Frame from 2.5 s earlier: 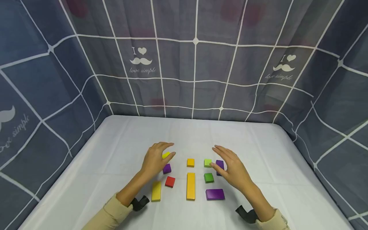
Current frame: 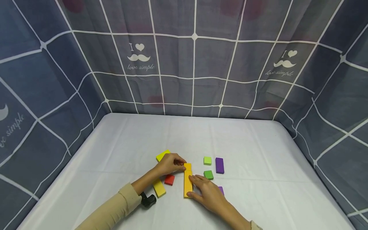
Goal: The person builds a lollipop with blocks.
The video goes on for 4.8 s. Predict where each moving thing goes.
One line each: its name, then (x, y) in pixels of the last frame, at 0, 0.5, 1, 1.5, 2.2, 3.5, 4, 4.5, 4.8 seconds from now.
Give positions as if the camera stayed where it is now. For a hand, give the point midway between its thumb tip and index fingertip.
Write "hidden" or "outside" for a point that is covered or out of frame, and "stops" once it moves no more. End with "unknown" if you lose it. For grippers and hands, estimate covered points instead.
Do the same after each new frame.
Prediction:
bright yellow rectangular block: (163, 155) (163, 155) (163, 155) (163, 155) (164, 156) (188, 159) stops
left hand: (184, 168) (185, 168) (185, 168) (185, 168) (165, 151) (182, 160) stops

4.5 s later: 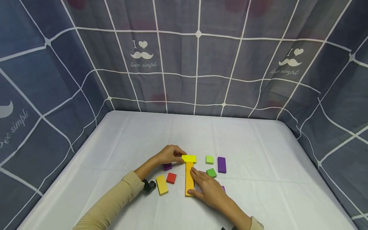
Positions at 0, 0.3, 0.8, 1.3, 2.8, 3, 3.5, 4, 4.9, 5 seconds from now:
small purple square block: (167, 166) (167, 166) (167, 166) (167, 166) (185, 151) stops
small red square block: (171, 178) (171, 178) (171, 178) (171, 178) (171, 178) (171, 178) (171, 178) (171, 178) (172, 158) (172, 158)
left hand: (184, 160) (184, 159) (172, 163) (166, 167) (183, 151) (184, 151) (183, 151) (174, 169) (173, 160) (173, 159)

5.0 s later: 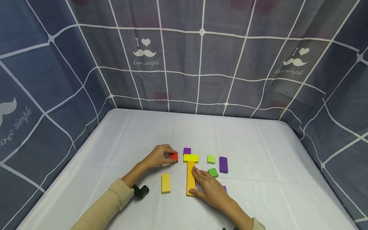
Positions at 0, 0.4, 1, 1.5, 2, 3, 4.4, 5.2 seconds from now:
small red square block: (174, 157) (174, 158) (193, 149) stops
pale yellow rectangular block: (166, 183) (166, 183) (166, 183) (166, 183) (166, 183) (166, 183) (168, 183) (178, 147)
left hand: (175, 159) (172, 159) (191, 150) (193, 151) (192, 153) (187, 151) (165, 185) (176, 149)

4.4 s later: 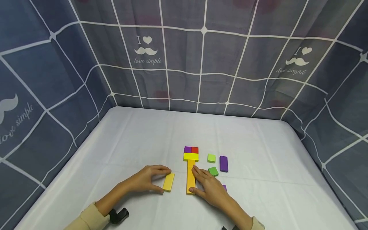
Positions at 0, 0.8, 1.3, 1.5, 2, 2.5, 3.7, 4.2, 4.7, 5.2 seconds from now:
pale yellow rectangular block: (168, 182) (179, 146) stops
small lime green square block: (212, 158) (212, 158) (212, 158) (212, 158) (212, 158) (212, 158) (212, 158) (212, 158) (212, 157) (198, 140)
left hand: (166, 184) (176, 148) stops

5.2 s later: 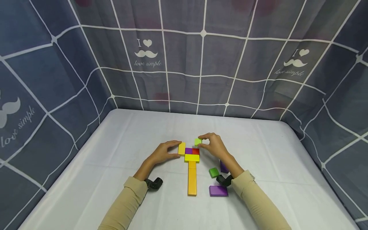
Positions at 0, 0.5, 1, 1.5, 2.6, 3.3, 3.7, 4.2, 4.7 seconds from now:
small lime green square block: (198, 141) (192, 144) (189, 145) stops
small dark green square block: (214, 172) (214, 172) (214, 172) (214, 172) (214, 171) (202, 142) (198, 145) (195, 146) (195, 146)
right hand: (197, 142) (191, 145) (188, 146) (192, 145) (214, 174) (201, 143) (197, 145) stops

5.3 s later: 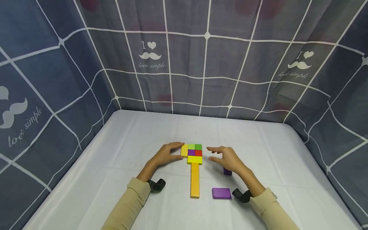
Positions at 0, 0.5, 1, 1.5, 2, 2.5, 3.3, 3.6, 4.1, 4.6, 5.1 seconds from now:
lighter purple rectangular block: (221, 193) (221, 193) (221, 193) (220, 183) (208, 142) (195, 138) stops
right hand: (207, 155) (222, 184) (225, 196) (224, 185) (211, 144) (197, 138) (197, 142) (196, 142) (196, 142) (196, 142) (199, 140)

